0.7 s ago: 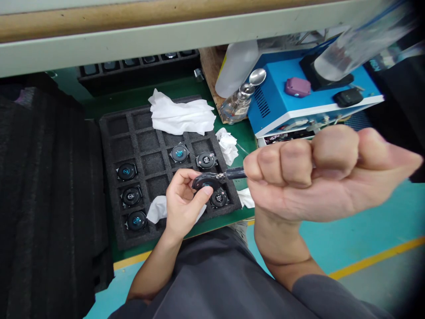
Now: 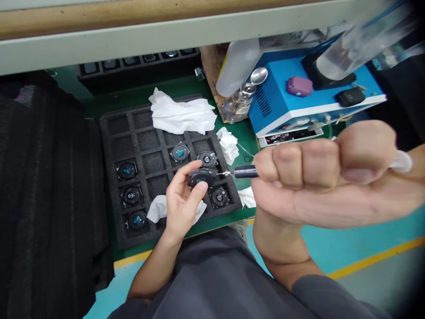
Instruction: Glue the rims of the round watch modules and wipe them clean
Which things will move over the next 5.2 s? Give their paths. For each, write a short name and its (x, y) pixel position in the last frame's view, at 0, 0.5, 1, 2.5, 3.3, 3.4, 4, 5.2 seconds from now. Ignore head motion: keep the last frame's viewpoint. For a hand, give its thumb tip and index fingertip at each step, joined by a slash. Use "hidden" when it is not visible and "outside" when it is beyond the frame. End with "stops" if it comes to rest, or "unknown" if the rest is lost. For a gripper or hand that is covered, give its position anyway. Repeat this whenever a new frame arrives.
glue syringe: (247, 172) (228, 177) (224, 176) (250, 173) (239, 178) (238, 179) (231, 179) (231, 182)
left hand: (207, 182)/(200, 167) (212, 185)/(204, 178) (212, 186)/(203, 179) (209, 184)/(203, 172) (203, 180)/(200, 169) (204, 181)/(200, 172) (205, 181)/(195, 175) (204, 181)/(193, 175)
right hand: outside/(350, 182) (370, 140)/(317, 193) (339, 137)/(312, 189) (411, 145)/(340, 186) unknown

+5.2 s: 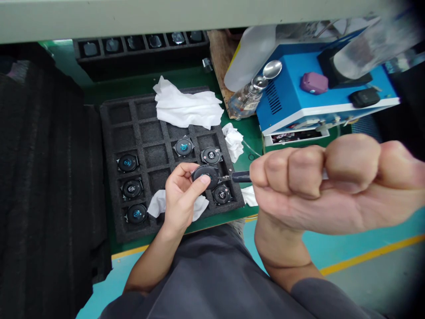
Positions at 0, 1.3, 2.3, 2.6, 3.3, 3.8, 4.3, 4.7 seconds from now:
round black watch module: (205, 176) (201, 168) (245, 163) (259, 159) (246, 158) stops
glue syringe: (242, 177) (298, 134) (258, 169) stops
thin clear tube with nozzle: (252, 151) (252, 151) (270, 134) (343, 161) (270, 161) (265, 161) stops
left hand: (211, 176)/(199, 170) (206, 166)/(199, 156) (248, 162)/(239, 160) (265, 160)/(251, 157) (239, 171)/(242, 152) stops
right hand: (418, 136)/(344, 188) (365, 115)/(317, 128) (284, 145)/(271, 135) (360, 177)/(365, 161) (283, 161)/(280, 158) (272, 160)/(274, 160) stops

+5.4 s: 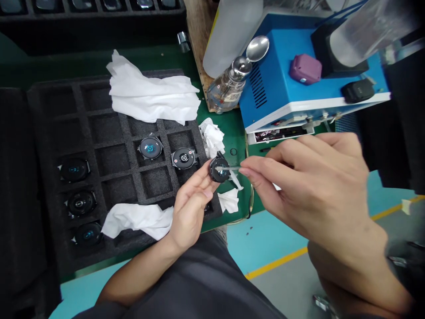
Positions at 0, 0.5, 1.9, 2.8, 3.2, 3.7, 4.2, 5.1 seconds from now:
left hand: (214, 189)/(219, 161) (215, 190)/(220, 161) (217, 190)/(221, 162) (216, 188)/(225, 165) stops
right hand: (246, 167)/(249, 170) (246, 167)/(250, 171) (247, 166)/(250, 172) (254, 162)/(247, 166) (248, 159)/(254, 172) stops

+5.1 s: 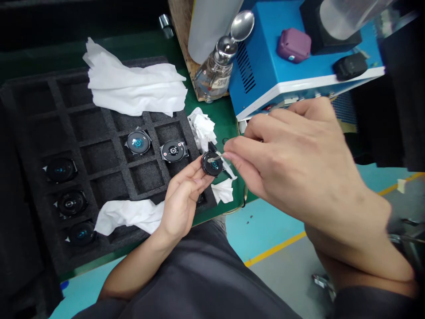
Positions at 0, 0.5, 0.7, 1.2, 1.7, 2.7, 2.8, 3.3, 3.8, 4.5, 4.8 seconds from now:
round black watch module: (212, 163) (212, 163) (211, 163) (212, 163) (212, 163) (212, 163) (212, 163) (213, 163) (213, 160) (219, 168) (212, 174)
thin clear tube with nozzle: (220, 157) (220, 157) (220, 156) (220, 156) (220, 157) (220, 156) (220, 156) (232, 154) (269, 163) (341, 179) (382, 188)
left hand: (206, 179)/(215, 156) (205, 180)/(215, 157) (206, 179)/(215, 156) (205, 180)/(214, 157) (206, 180)/(215, 157) (205, 180)/(214, 156) (205, 180)/(213, 157) (211, 179)/(211, 154) (221, 167)/(205, 148) (234, 175)/(215, 158) (221, 178)/(207, 167)
right hand: (233, 149)/(237, 158) (233, 150)/(239, 159) (234, 150)/(239, 160) (236, 149)/(240, 161) (236, 150)/(237, 161) (233, 149)/(239, 159) (232, 149)/(239, 159) (236, 151)/(241, 162) (241, 149)/(236, 161) (260, 164)/(255, 174) (310, 176)/(310, 180)

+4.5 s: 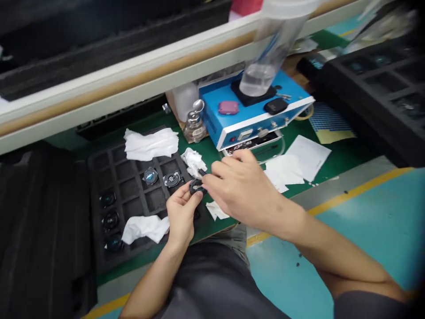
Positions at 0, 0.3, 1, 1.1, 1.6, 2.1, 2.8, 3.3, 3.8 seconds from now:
round black watch module: (197, 188) (191, 191) (180, 196) (182, 197) (183, 195) (182, 195) (179, 195) (173, 191) (180, 193)
glue syringe: (202, 187) (202, 187) (202, 187) (202, 187) (202, 187) (202, 187) (202, 187) (208, 182) (206, 168)
thin clear tube with nozzle: (232, 181) (243, 181) (239, 187) (240, 187) (257, 218) (280, 218) (257, 209) (246, 210) (236, 210)
left hand: (204, 191)/(196, 182) (195, 194)/(190, 188) (183, 199)/(181, 188) (183, 199)/(181, 193) (182, 195)/(182, 189) (182, 195)/(181, 192) (180, 195)/(180, 186) (174, 193)/(169, 187) (182, 195)/(177, 188)
right hand: (212, 181)/(214, 188) (244, 186)/(243, 188) (237, 194)/(236, 191) (237, 194)/(237, 188) (253, 223)/(250, 220) (281, 212)/(306, 211) (264, 209)/(259, 212) (212, 187)/(210, 180) (202, 171)/(206, 163)

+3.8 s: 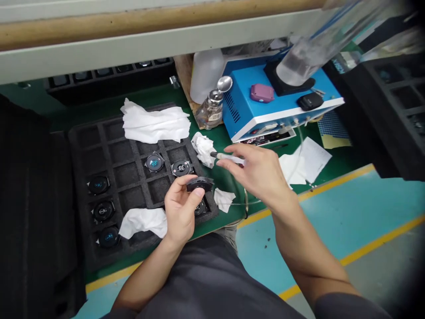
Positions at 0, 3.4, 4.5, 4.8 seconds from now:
glue syringe: (228, 158) (244, 173) (223, 184) (221, 184)
left hand: (204, 188)/(195, 178) (207, 191)/(199, 183) (210, 191)/(203, 185) (211, 190)/(204, 185)
right hand: (219, 160)/(222, 152) (411, 155)/(311, 182) (310, 145)/(297, 196) (304, 149)/(294, 191)

